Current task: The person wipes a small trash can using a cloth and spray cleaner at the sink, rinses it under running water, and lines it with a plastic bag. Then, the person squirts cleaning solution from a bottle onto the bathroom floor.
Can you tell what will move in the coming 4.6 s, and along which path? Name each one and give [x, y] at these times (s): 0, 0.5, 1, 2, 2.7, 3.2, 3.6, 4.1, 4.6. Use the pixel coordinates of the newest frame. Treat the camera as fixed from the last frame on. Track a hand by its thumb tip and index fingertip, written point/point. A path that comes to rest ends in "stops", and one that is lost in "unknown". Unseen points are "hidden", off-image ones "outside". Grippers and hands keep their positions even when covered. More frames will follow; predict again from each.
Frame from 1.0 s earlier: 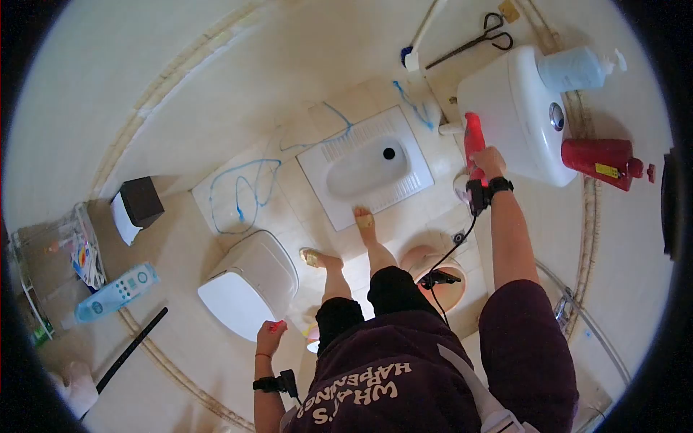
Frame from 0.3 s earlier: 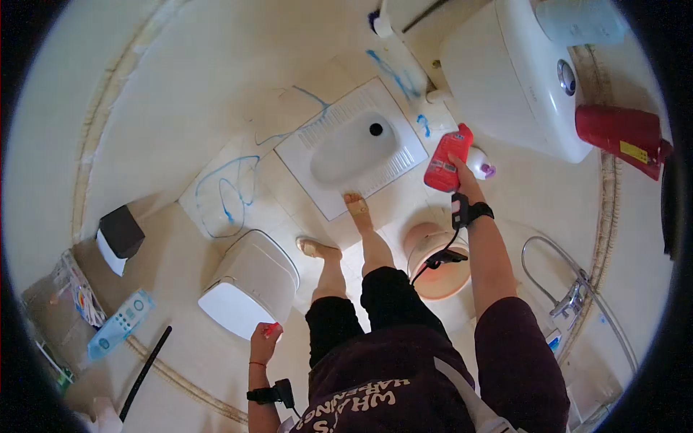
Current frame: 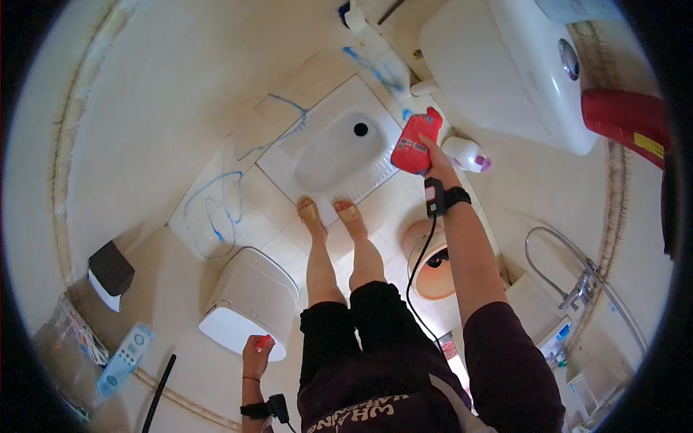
red cleaner bottle: [416, 143] [424, 131] [448, 165] [445, 240] [505, 287] [435, 345] [377, 338] [338, 347] [365, 356]
small red bottle cap: [263, 341] [253, 320] [239, 302] [227, 294] [288, 297] [320, 272] [336, 242] [344, 251] [370, 303]
left hand: [273, 341]/[268, 340] [261, 321]/[257, 321] [248, 307]/[241, 304] [237, 300]/[230, 293] [295, 304]/[288, 295] [321, 282]/[318, 271] [334, 252]/[334, 240] [340, 261]/[340, 248] [362, 311]/[366, 300]
right hand: [422, 134]/[415, 134] [424, 130]/[424, 134] [445, 167]/[447, 177] [442, 253]/[444, 257] [501, 292]/[500, 295] [433, 349]/[431, 352] [373, 344]/[368, 347] [334, 350]/[328, 351] [357, 361]/[353, 362]

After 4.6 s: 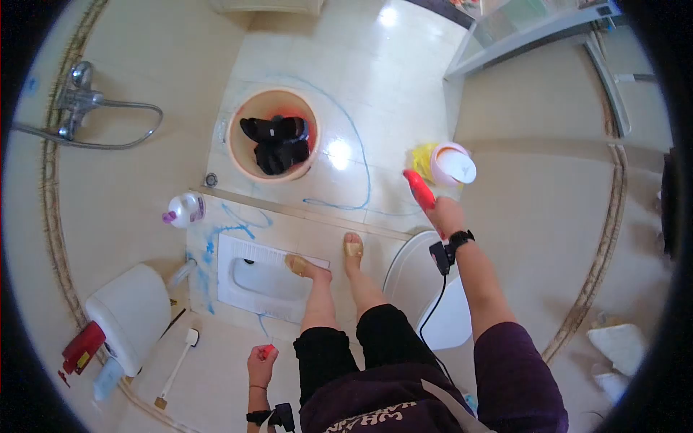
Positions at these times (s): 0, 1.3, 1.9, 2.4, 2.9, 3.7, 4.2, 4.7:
red cleaner bottle: [422, 194] outside outside outside hidden outside hidden hidden
small red bottle cap: [265, 351] [255, 160] hidden hidden hidden hidden hidden hidden
left hand: [276, 351]/[269, 348] [268, 147]/[263, 154] unknown
right hand: [431, 209]/[438, 209] outside/[397, 2] outside outside unknown

